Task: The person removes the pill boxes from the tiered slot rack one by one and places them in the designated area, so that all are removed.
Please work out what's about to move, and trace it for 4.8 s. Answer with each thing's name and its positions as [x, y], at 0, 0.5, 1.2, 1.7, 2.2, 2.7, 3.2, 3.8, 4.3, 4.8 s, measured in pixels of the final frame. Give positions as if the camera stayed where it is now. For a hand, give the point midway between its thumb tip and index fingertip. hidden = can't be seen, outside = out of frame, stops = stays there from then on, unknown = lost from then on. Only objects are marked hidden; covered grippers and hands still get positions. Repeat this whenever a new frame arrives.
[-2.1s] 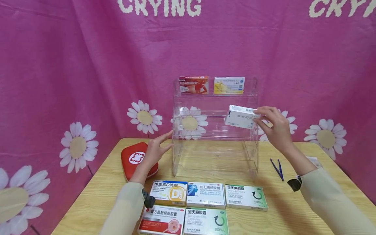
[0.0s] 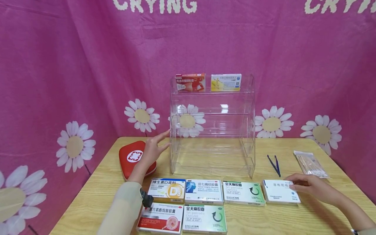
white pill box with small blue logo: [281, 193] [281, 194] [273, 193] stops
yellow and white pill box: [226, 83] [226, 83] [226, 83] [226, 83] [226, 83] [225, 83] [226, 83] [235, 82] [249, 117] [250, 167]
right hand: [286, 181] [283, 183] [281, 163] [262, 118] [243, 86] [234, 82] [237, 79] [250, 82] [265, 118] [264, 165]

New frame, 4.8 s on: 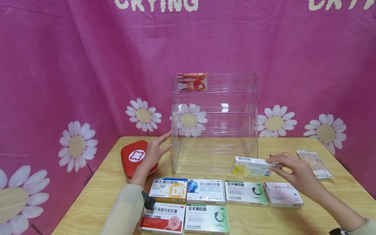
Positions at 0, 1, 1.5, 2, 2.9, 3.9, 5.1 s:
yellow and white pill box: [253, 167] [252, 216] [251, 219] stops
red and orange ibuprofen pill box: [192, 82] [192, 82] [192, 82] [192, 82] [192, 82] [192, 82] [209, 71]
right hand: [268, 165] [261, 204] [260, 206] [258, 203] [228, 123] [204, 80] [226, 74]

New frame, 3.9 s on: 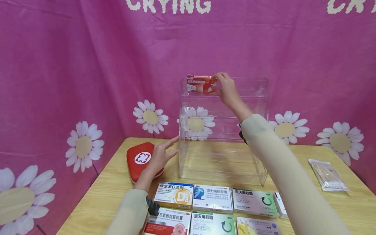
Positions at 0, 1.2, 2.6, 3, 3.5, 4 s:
red and orange ibuprofen pill box: [201, 84] [220, 74] [287, 173] [300, 204] [309, 229] [310, 234]
right hand: [214, 83] [237, 77] [306, 166] [317, 191] [322, 212] [320, 216]

